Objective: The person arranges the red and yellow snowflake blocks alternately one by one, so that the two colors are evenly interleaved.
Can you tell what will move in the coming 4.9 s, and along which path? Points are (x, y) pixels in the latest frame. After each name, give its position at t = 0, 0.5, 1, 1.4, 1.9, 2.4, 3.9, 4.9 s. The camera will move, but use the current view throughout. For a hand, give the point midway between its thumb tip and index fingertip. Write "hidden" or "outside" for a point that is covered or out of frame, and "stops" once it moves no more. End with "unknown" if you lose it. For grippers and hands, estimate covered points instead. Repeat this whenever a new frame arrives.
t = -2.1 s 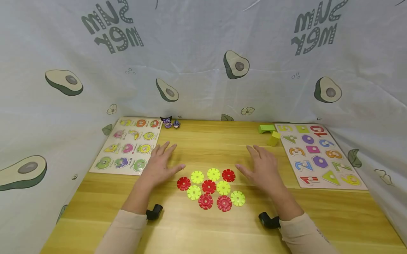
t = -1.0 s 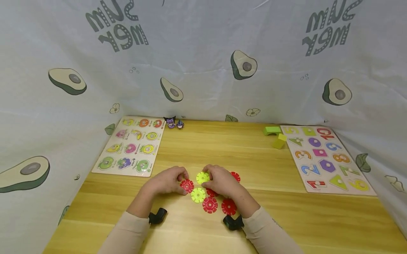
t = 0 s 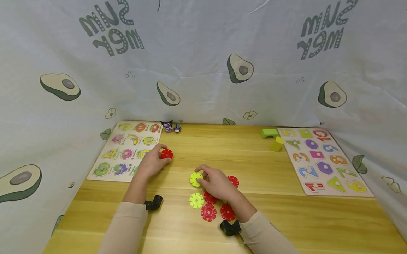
yellow snowflake block: (196, 179) (184, 169) (179, 156) stops
red snowflake block: (211, 197) (211, 197) (211, 197) (211, 197) (211, 197) (211, 197) (208, 195) (188, 153)
left hand: (176, 154) (172, 154) (173, 156) (171, 153) (172, 153) (183, 155) stops
right hand: (202, 178) (190, 166) (186, 154) (184, 153) (185, 153) (197, 157) (213, 195) (197, 152)

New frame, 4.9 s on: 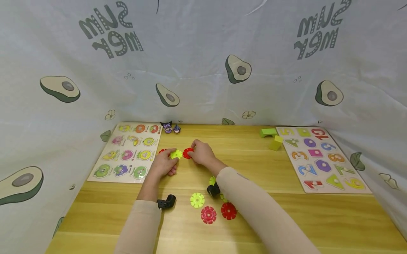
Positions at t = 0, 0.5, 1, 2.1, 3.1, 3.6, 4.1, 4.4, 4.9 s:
yellow snowflake block: (197, 200) (197, 200) (197, 200) (195, 188) (200, 157) stops
left hand: (185, 154) (186, 154) (196, 155) (195, 155) (195, 156) (202, 158) (208, 157) stops
right hand: (197, 152) (198, 152) (199, 180) (202, 187) (210, 156) (214, 161) (215, 207) (214, 217) (218, 217)

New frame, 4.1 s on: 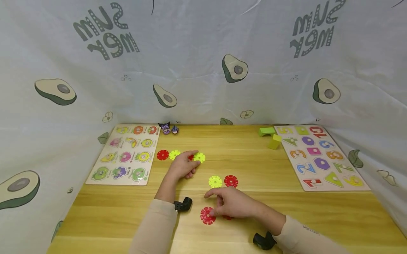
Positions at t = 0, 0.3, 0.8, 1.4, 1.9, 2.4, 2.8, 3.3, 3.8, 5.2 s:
red snowflake block: (208, 215) (208, 215) (211, 216) (216, 169) (213, 156) stops
yellow snowflake block: (215, 182) (215, 182) (215, 182) (215, 182) (215, 182) (215, 182) (215, 182) (215, 182) (217, 183) (223, 158)
left hand: (206, 158) (207, 158) (206, 158) (207, 158) (207, 158) (207, 158) (213, 159) (220, 159) stops
right hand: (214, 207) (213, 217) (217, 217) (222, 169) (221, 154) (220, 155) (224, 163) (221, 184) (224, 184) (233, 157)

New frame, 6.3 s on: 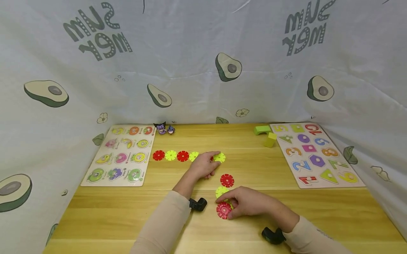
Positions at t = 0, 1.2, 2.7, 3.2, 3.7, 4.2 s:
red snowflake block: (224, 210) (237, 166) (233, 158) stops
yellow snowflake block: (222, 192) (222, 192) (222, 192) (223, 194) (226, 199) (237, 177)
left hand: (229, 158) (229, 159) (237, 161) (240, 160) stops
right hand: (230, 212) (246, 167) (240, 177) (229, 198) (232, 201) (247, 176)

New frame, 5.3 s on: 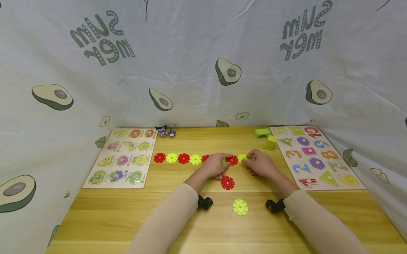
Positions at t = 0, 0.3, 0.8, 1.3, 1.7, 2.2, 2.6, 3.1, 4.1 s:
red snowflake block: (227, 183) (227, 183) (237, 185) (261, 165) (258, 158) stops
yellow snowflake block: (240, 207) (240, 207) (240, 207) (240, 207) (240, 207) (240, 207) (240, 207) (241, 207) (268, 172)
left hand: (240, 161) (240, 161) (252, 161) (255, 161) (255, 161) (255, 161) (255, 160) (266, 159) (265, 160)
right hand: (252, 162) (239, 179) (248, 186) (271, 164) (270, 158) (267, 161) (257, 187) (249, 208) (278, 171)

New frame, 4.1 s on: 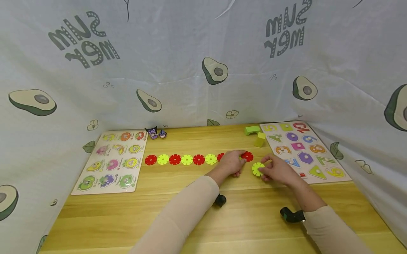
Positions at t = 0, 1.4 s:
yellow snowflake block: (258, 169) (258, 155)
right hand: (268, 168) (268, 154)

